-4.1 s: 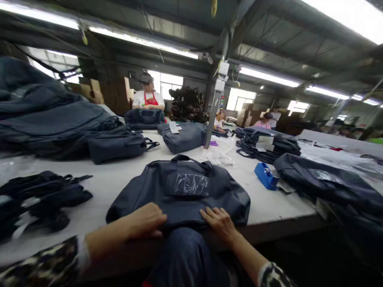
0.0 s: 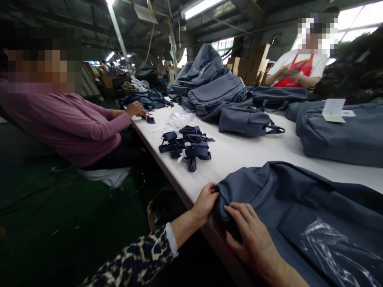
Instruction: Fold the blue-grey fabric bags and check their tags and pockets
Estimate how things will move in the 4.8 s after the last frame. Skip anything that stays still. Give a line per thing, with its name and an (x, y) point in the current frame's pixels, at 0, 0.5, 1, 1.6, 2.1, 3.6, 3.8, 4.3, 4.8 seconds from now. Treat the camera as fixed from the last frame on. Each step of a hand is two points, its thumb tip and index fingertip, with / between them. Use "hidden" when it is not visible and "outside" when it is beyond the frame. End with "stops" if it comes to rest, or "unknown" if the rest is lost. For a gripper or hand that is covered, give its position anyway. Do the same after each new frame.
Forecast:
blue-grey fabric bag: (308, 227) (310, 232) (302, 224) (321, 238) outside outside outside outside outside
left hand: (224, 196)/(222, 189) (228, 196)/(221, 187) (224, 190)/(218, 183) (234, 186)/(231, 185) (268, 237)/(276, 215) (278, 219)/(289, 211) (298, 197)/(308, 187) (335, 222)/(357, 208) (365, 280)/outside
right hand: (232, 228)/(224, 209) (232, 233)/(225, 217) (235, 225)/(235, 210) (240, 233)/(236, 209) (246, 262)/(243, 224) outside outside unknown

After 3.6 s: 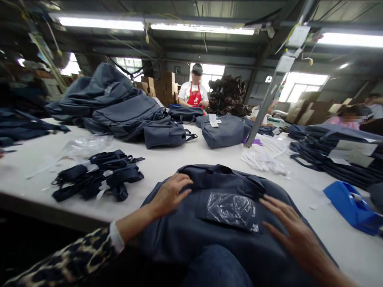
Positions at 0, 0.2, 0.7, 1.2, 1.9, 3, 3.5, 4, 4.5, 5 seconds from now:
blue-grey fabric bag: (227, 219) (221, 216) (227, 208) (235, 206) (221, 211) (219, 226) (216, 204) (215, 203) (202, 200) (203, 198)
left hand: (191, 194)/(195, 186) (201, 176)/(204, 167) (206, 179)/(211, 168) (212, 194)/(217, 199) (198, 181)/(195, 183) (197, 177)/(189, 185) (211, 192)/(209, 177) (209, 194)/(207, 177) (178, 183)/(177, 179) (174, 179)/(170, 187)
right hand: (262, 224)/(257, 203) (252, 187)/(249, 178) (284, 202)/(282, 208) (302, 216)/(288, 196) (264, 185)/(269, 192) (253, 188)/(257, 197) unknown

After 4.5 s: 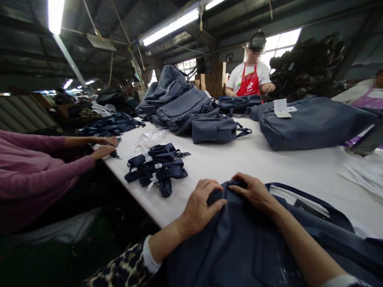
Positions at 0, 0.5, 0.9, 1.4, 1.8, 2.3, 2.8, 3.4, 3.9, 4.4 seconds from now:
blue-grey fabric bag: (269, 247) (270, 244) (294, 262) outside outside outside outside outside outside outside
left hand: (227, 202)/(226, 194) (222, 194)/(215, 202) (220, 193)/(225, 183) (230, 218)/(238, 202) outside outside outside outside/(366, 236) (357, 251)/(316, 233) outside/(374, 255)
right hand: (230, 187)/(231, 184) (231, 181)/(236, 183) (231, 186)/(235, 187) (288, 222)/(280, 206) outside outside outside outside outside unknown

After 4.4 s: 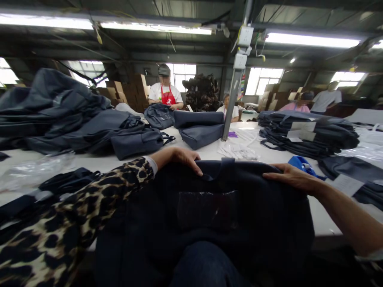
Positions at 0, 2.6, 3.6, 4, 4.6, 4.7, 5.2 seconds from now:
blue-grey fabric bag: (206, 215) (203, 193) (191, 183) (192, 182) (193, 191) (194, 191) (187, 196)
bunch of paper hang tags: hidden (234, 185) (234, 185) (234, 185) (234, 185) (236, 210) (233, 198)
left hand: (201, 176)/(201, 174) (164, 232)/(167, 207) (187, 180)/(187, 173) (186, 180)/(192, 169) (184, 208)/(194, 198) (189, 214)/(200, 207) (198, 194)/(200, 193)
right hand: (262, 175)/(259, 175) (255, 216)/(247, 200) (219, 226)/(217, 216) (212, 209)/(213, 213) (226, 220)/(230, 219) (230, 227)/(234, 223) (244, 223)/(249, 203)

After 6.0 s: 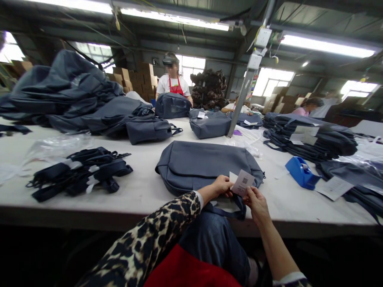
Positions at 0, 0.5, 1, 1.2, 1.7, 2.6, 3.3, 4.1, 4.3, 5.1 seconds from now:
bunch of paper hang tags: (241, 183) (246, 179) (231, 178) (231, 178) (237, 179) (236, 174) (237, 180) (234, 175) (231, 175) (231, 182)
left hand: (237, 183)/(237, 188) (234, 179)/(232, 180) (233, 179)/(232, 185) (231, 177)/(231, 184) (236, 180)/(232, 179) (235, 179)/(234, 183) (228, 171)/(227, 176) (227, 163)/(233, 176) (234, 166)/(234, 170) (227, 200)/(233, 186)
right hand: (246, 186)/(246, 189) (250, 182)/(250, 186) (235, 187)/(234, 182) (234, 187)/(236, 181) (241, 183)/(239, 182) (232, 183)/(241, 173) (252, 185)/(247, 184) (237, 172)/(239, 168) (233, 172)/(235, 167) (228, 176)/(232, 173)

